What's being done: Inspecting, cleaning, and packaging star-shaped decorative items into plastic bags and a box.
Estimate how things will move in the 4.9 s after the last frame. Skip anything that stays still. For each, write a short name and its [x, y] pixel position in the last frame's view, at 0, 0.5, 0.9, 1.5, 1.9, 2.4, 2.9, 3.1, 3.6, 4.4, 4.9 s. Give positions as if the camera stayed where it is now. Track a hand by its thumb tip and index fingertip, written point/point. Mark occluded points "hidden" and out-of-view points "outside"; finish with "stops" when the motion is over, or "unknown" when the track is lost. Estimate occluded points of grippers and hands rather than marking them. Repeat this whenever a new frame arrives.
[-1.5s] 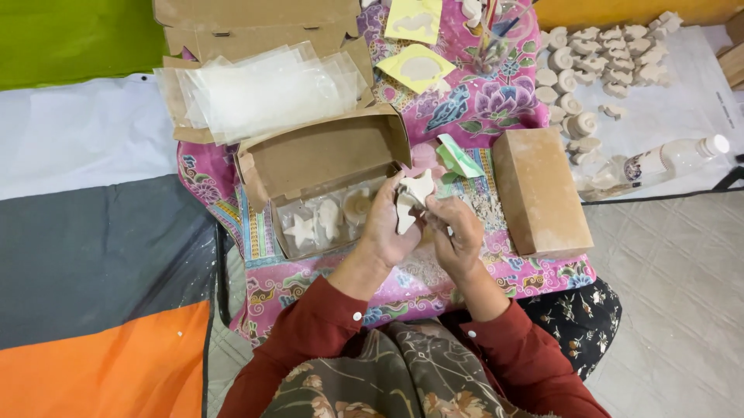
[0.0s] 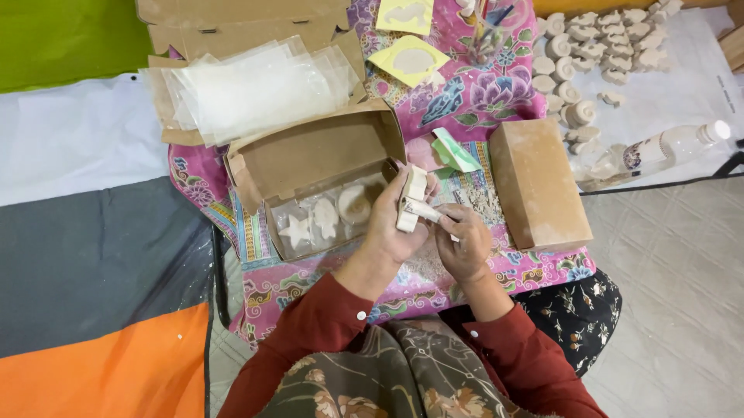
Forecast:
white dolphin-shaped plaster figurine: [410, 199] [391, 196] [407, 214] [414, 216] [408, 217] [402, 206] [404, 222] [397, 210] [406, 225] [406, 224] [396, 224]
small metal spoon: [438, 217] [455, 210] [419, 198] [430, 199] [423, 216] [414, 233] [423, 207] [406, 236] [423, 207] [429, 196] [405, 225]
left hand: [407, 165]/[425, 171] [379, 164]/[399, 160] [406, 179]/[423, 181] [399, 185]/[419, 201] [396, 177]/[425, 190] [380, 174]/[414, 189] [390, 178]/[409, 209] [379, 182]/[409, 190] [390, 181]/[406, 216] [389, 187]/[406, 219] [390, 192]/[402, 202]
right hand: [435, 215]/[440, 221] [456, 217]/[460, 210] [428, 204]/[422, 196] [433, 206]/[428, 197] [428, 222]/[422, 217] [417, 237]/[411, 230] [431, 213]/[424, 208] [411, 241]/[404, 235] [429, 212]/[424, 206] [439, 201]/[429, 194] [409, 229]/[404, 224]

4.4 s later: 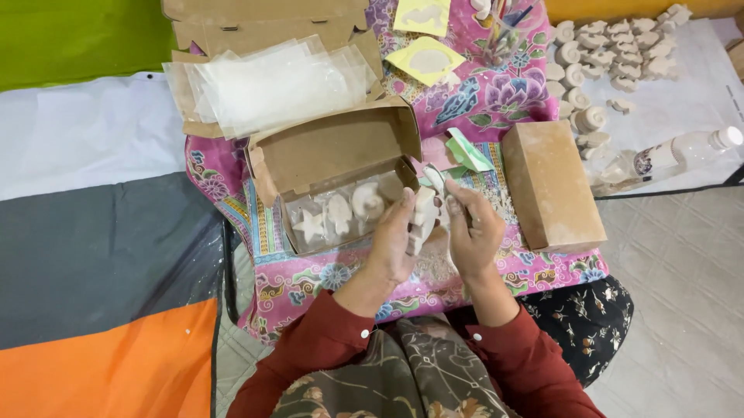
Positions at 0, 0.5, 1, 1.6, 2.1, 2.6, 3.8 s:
white dolphin-shaped plaster figurine: [423, 218] [412, 219] [425, 224] [408, 219] [447, 235] [434, 191] [452, 201]
small metal spoon: [444, 193] [419, 221] [442, 202] [450, 226] [457, 226] [466, 227] hidden
left hand: [406, 181]/[423, 213] [406, 188]/[418, 198] [422, 196]/[421, 210] [410, 189]/[418, 198] [446, 203]/[452, 213] [429, 164]/[446, 166] [460, 175]/[462, 181]
right hand: [454, 198]/[445, 191] [424, 226]/[419, 220] [449, 206]/[443, 197] [457, 225]/[457, 216] [474, 150]/[464, 121] [435, 261]/[436, 225] [455, 217]/[449, 217]

